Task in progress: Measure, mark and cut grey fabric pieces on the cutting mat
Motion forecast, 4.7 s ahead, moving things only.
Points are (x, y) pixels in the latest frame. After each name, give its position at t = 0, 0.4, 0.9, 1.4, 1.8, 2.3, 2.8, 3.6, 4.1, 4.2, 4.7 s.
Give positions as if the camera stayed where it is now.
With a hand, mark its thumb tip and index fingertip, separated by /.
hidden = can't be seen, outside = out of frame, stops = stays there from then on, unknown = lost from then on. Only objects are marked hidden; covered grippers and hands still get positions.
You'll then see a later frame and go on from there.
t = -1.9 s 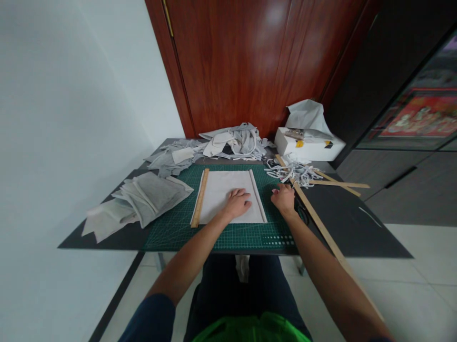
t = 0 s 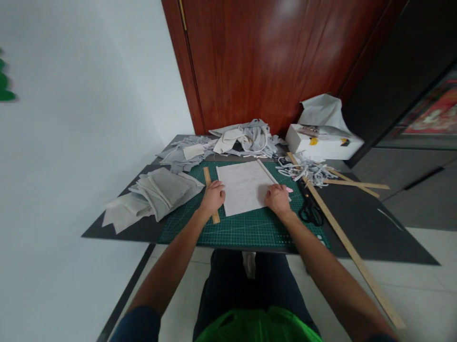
black scissors: (308, 205) (308, 205) (320, 192) (300, 195) (255, 201) (256, 198) (278, 182) (267, 174) (252, 220) (251, 228) (249, 271)
left hand: (223, 191)/(228, 188) (270, 197)/(274, 196) (287, 202)/(292, 201) (282, 192)/(283, 200) (248, 186)/(253, 192) (249, 184)/(252, 190) (248, 193)/(246, 184) (248, 190)/(246, 184) (228, 203)/(230, 198) (226, 204)/(228, 198) (225, 203)/(226, 197)
right hand: (269, 193)/(268, 191) (296, 199)/(296, 195) (307, 199)/(308, 196) (288, 196)/(285, 195) (259, 202)/(254, 196) (255, 213)/(254, 198) (277, 195)/(275, 182) (261, 190)/(260, 182) (242, 211)/(245, 208) (242, 214)/(245, 212) (244, 233)/(245, 227)

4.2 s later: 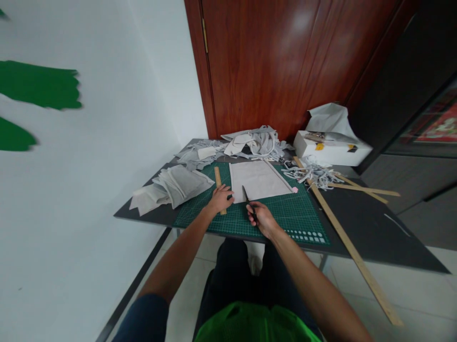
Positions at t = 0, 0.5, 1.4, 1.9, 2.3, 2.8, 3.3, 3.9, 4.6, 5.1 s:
black scissors: (249, 204) (246, 218) (242, 222) (241, 222) (241, 222) (240, 220) (239, 216) (238, 213) (238, 209) (237, 206)
left hand: (233, 199)/(235, 194) (232, 199)/(233, 193) (233, 199)/(234, 193) (233, 199)/(234, 194) (233, 199)/(234, 194) (233, 200)/(234, 194) (232, 200)/(234, 195) (233, 200)/(234, 194) (232, 201)/(234, 195) (235, 185)/(237, 185)
right hand: (246, 206)/(248, 205) (246, 222)/(248, 218) (243, 227)/(245, 226) (241, 227)/(243, 224) (241, 228)/(241, 224) (239, 224)/(241, 221) (239, 221)/(241, 218) (238, 219)/(240, 216) (237, 215)/(238, 211) (237, 215)/(238, 211)

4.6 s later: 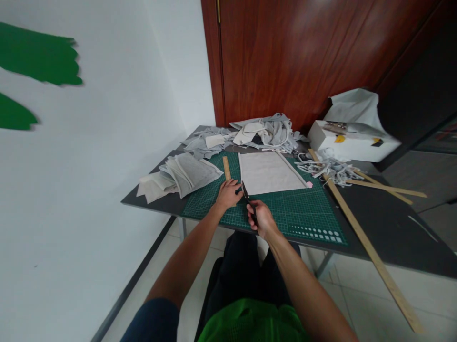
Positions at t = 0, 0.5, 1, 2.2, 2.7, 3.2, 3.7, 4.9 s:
black scissors: (248, 201) (248, 199) (248, 198) (245, 192) (244, 191) (244, 189) (246, 190) (257, 164)
left hand: (241, 192)/(242, 186) (244, 176)/(246, 176) (238, 177)/(241, 175) (238, 177)/(241, 177) (238, 177)/(241, 177) (237, 177)/(241, 176) (238, 177)/(241, 177) (256, 152)/(258, 161)
right hand: (248, 207)/(249, 204) (248, 207)/(248, 203) (249, 204)/(249, 202) (244, 197)/(245, 195) (243, 195)/(244, 193) (243, 192)/(243, 190) (245, 195)/(248, 193) (253, 175)/(253, 174)

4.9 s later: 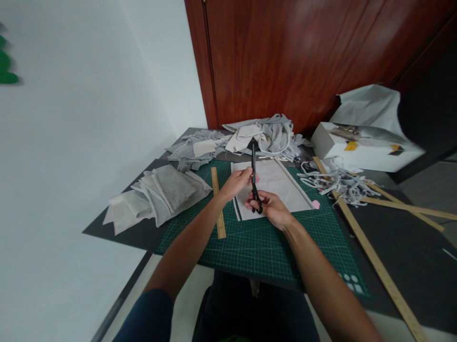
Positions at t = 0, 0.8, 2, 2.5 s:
black scissors: (254, 183) (252, 193) (235, 208) (235, 208)
left hand: (252, 167)/(255, 177) (231, 185)/(232, 181) stops
right hand: (249, 202)/(249, 196) (248, 197)/(251, 205) (234, 211)/(236, 220) (234, 212)/(236, 219)

